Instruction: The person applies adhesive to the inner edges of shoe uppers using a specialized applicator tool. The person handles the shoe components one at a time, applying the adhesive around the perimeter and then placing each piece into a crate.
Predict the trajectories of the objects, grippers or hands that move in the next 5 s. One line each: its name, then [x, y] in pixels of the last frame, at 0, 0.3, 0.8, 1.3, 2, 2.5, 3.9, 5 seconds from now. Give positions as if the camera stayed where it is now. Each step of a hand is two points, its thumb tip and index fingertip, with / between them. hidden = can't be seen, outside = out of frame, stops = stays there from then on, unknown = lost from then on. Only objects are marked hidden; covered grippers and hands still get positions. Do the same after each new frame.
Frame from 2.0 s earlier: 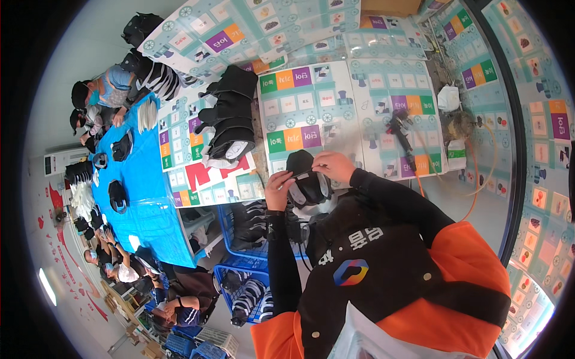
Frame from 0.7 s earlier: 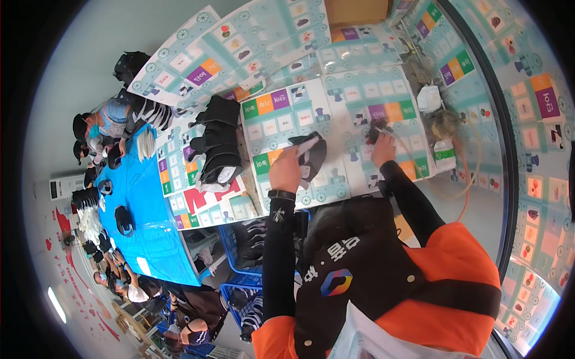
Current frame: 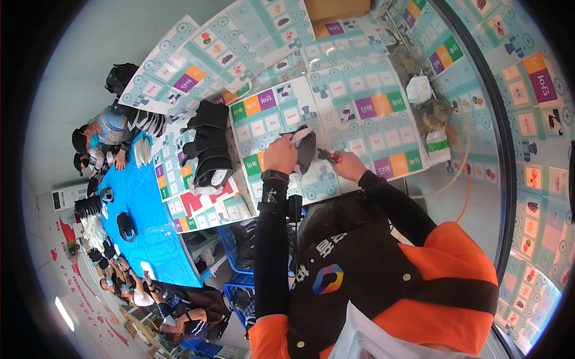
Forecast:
adhesive spray gun with hose: [336, 159] [336, 156] [329, 156] [330, 163] [332, 158] [336, 154] [369, 135] [372, 142]
black shoe upper: [212, 176] [212, 176] [212, 176] [212, 176] [212, 176] [212, 176] [209, 175] [294, 185]
left hand: [293, 142]/[291, 136] [294, 143]/[291, 137] [290, 148]/[287, 141] [289, 149]/[285, 142] [290, 148]/[287, 140] [290, 149]/[288, 141] [210, 185]/[195, 176] [283, 189]/[275, 184]
right hand: [333, 162]/[335, 165] [335, 160]/[336, 159] [329, 157]/[329, 156] [332, 168]/[331, 167] [333, 160]/[330, 156] [338, 159]/[336, 155] [356, 146]/[353, 137] [305, 170]/[305, 166]

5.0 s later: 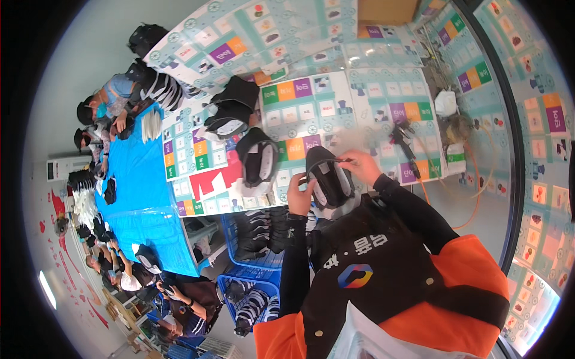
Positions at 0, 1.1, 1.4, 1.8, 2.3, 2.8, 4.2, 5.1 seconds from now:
adhesive spray gun with hose: [403, 144] [403, 144] [403, 144] [402, 138] [387, 152] [382, 158] [376, 167] [381, 156]
black shoe upper: [329, 178] [329, 175] [329, 158] [341, 152] [349, 149] stops
left hand: [313, 181]/[305, 175] [304, 154]/[311, 154] [300, 178]/[287, 160] [326, 147]/[322, 141] [337, 142]/[333, 136] [339, 145]/[335, 136] [337, 148]/[331, 141] [338, 149]/[333, 141]
right hand: [341, 164]/[340, 159] [330, 167]/[319, 154] [359, 137]/[356, 127] [397, 148]/[402, 133] [380, 161]/[374, 155] [375, 164]/[373, 161] [372, 172]/[369, 171] [378, 161]/[375, 158]

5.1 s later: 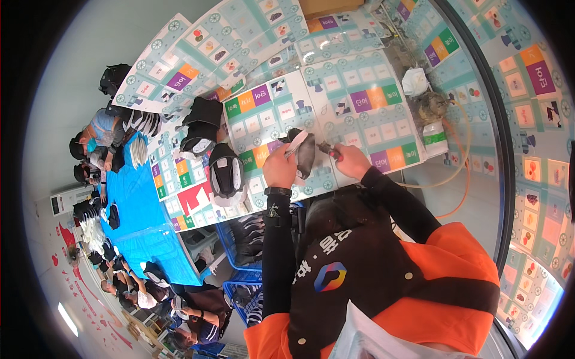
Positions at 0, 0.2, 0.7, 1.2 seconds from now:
adhesive spray gun with hose: [334, 153] [332, 166] [369, 136] [377, 106]
black shoe upper: [302, 153] [302, 154] [282, 182] hidden
left hand: [293, 152]/[287, 146] [292, 155]/[286, 148] [256, 189]/[252, 186] [205, 268]/[196, 270]
right hand: [339, 158]/[336, 154] [336, 169]/[333, 166] [364, 139]/[365, 134] [374, 113]/[375, 104]

